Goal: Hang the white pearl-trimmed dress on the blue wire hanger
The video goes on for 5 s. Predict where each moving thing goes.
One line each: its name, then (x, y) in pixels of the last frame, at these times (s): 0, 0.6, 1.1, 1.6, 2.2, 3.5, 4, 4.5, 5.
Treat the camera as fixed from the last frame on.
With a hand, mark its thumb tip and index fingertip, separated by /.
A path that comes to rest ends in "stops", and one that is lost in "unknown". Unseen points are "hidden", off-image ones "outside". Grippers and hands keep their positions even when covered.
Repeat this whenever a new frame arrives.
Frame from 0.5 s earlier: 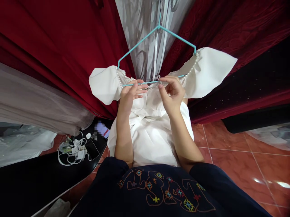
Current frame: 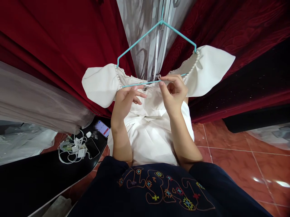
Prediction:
blue wire hanger: (162, 22) (159, 22) (161, 22) (160, 22) (159, 23) (156, 19) (156, 20) stops
left hand: (137, 82)/(144, 89) (122, 80)/(109, 66) (94, 73)/(98, 67) (98, 81)/(101, 82) (129, 86)/(129, 77) (126, 80)/(127, 81) (124, 80)/(126, 81) (125, 79)/(126, 80) (128, 82)/(131, 81)
right hand: (161, 82)/(160, 80) (159, 81)/(159, 81) (161, 80)/(162, 81) (160, 81)/(164, 82) (156, 80)/(159, 82) (176, 65)/(182, 67) (218, 46)/(210, 59) (228, 70)/(221, 80) (160, 78)/(162, 81)

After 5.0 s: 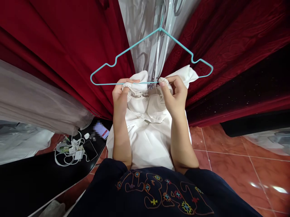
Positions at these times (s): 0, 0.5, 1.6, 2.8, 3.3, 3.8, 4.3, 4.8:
left hand: (130, 85)/(132, 84) (102, 89)/(103, 84) (96, 73)/(97, 59) (120, 74)/(124, 60) (136, 85)/(140, 84) (141, 81)/(144, 86) (137, 80)/(140, 86) (135, 80)/(139, 86)
right hand: (161, 82)/(162, 85) (166, 81)/(167, 85) (163, 82)/(167, 88) (166, 82)/(168, 88) (162, 84)/(166, 88) (185, 86)/(185, 92) (222, 82)/(221, 87) (209, 71)/(215, 74)

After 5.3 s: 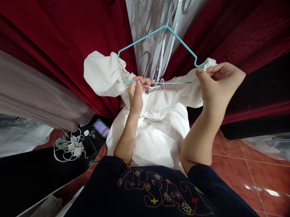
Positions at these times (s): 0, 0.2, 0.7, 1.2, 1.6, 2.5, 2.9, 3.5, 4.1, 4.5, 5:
white pearl-trimmed dress: (152, 119) (153, 119) (154, 120) (155, 120) (157, 119) (161, 121) (154, 121) (153, 120) (152, 120) (153, 120) (155, 121)
left hand: (141, 78)/(144, 84) (140, 78)/(143, 83) (139, 77)/(141, 83) (140, 76)/(141, 83) (142, 77)/(142, 84) (145, 76)/(143, 83) (145, 78)/(145, 83) (123, 76)/(123, 60) (101, 80)/(97, 78) (137, 82)/(135, 75) (136, 80)/(135, 80)
right hand: (196, 71)/(202, 72) (186, 74)/(191, 71) (201, 81)/(195, 80) (191, 80)/(200, 78) (200, 59)/(202, 64) (195, 75)/(200, 74) (166, 85)/(163, 85) (171, 82)/(169, 86) (169, 81)/(167, 84) (167, 80)/(164, 83) (191, 65)/(202, 61)

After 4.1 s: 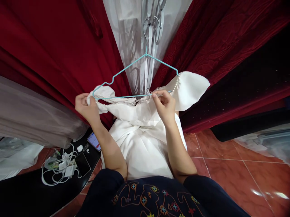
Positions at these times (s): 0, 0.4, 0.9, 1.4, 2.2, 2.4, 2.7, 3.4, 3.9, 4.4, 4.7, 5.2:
left hand: (94, 95)/(90, 94) (125, 96)/(124, 91) (123, 95)/(124, 95) (122, 95)/(123, 95) (126, 95)/(125, 95) (128, 97)/(128, 95) (114, 101)/(113, 100) (115, 81)/(112, 80) (134, 95)/(136, 96) (125, 92)/(124, 93) (126, 93)/(125, 95) (122, 91)/(121, 93)
right hand: (152, 94)/(152, 96) (150, 94)/(150, 96) (168, 81)/(176, 77) (187, 75)/(187, 73) (148, 99)/(150, 91) (154, 98)/(153, 94) (158, 97)/(157, 94) (154, 97)/(154, 95) (154, 96)/(154, 95) (180, 96)/(183, 98) (194, 86)/(201, 87) (182, 80)/(187, 80)

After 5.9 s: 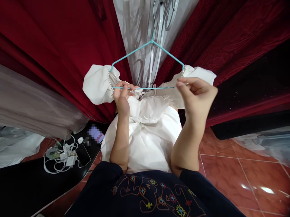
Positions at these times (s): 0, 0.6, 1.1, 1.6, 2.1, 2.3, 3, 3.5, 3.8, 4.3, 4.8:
blue wire hanger: (152, 41) (154, 42) (153, 42) (153, 42) (152, 41) (151, 41) (152, 41) (151, 41) (153, 40) (158, 41) (157, 43)
white pearl-trimmed dress: (147, 125) (145, 125) (145, 125) (144, 126) (145, 127) (146, 127) (146, 127) (148, 129) (148, 129) (144, 126) (137, 119)
left hand: (126, 83)/(125, 86) (128, 91)/(130, 94) (106, 78)/(107, 72) (99, 91)/(102, 88) (132, 89)/(134, 88) (129, 88)/(131, 88) (132, 89)/(133, 90) (130, 89)/(130, 90) (133, 90)/(133, 90) (121, 91)/(121, 91) (97, 76)/(96, 72)
right hand: (174, 82)/(174, 81) (157, 88)/(156, 90) (155, 88)/(155, 90) (155, 88)/(155, 90) (154, 88)/(154, 89) (171, 80)/(176, 73) (193, 69)/(196, 68) (181, 99)/(181, 98) (155, 97)/(157, 85) (166, 91)/(164, 90) (162, 90)/(161, 91)

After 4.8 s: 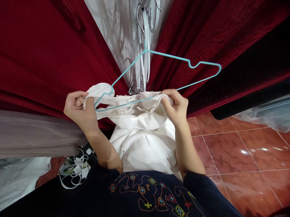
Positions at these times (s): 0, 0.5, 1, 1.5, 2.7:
blue wire hanger: (146, 51) (146, 51) (142, 54) stops
white pearl-trimmed dress: (143, 133) (162, 136) (151, 137) (148, 132) (152, 129)
left hand: (92, 98)/(90, 96) (118, 91)/(118, 87) (128, 105)/(130, 104) (126, 98)/(131, 102) (123, 98)/(128, 102)
right hand: (160, 97)/(159, 96) (168, 96)/(165, 96) (158, 98)/(156, 98) (156, 100)/(156, 95) unknown

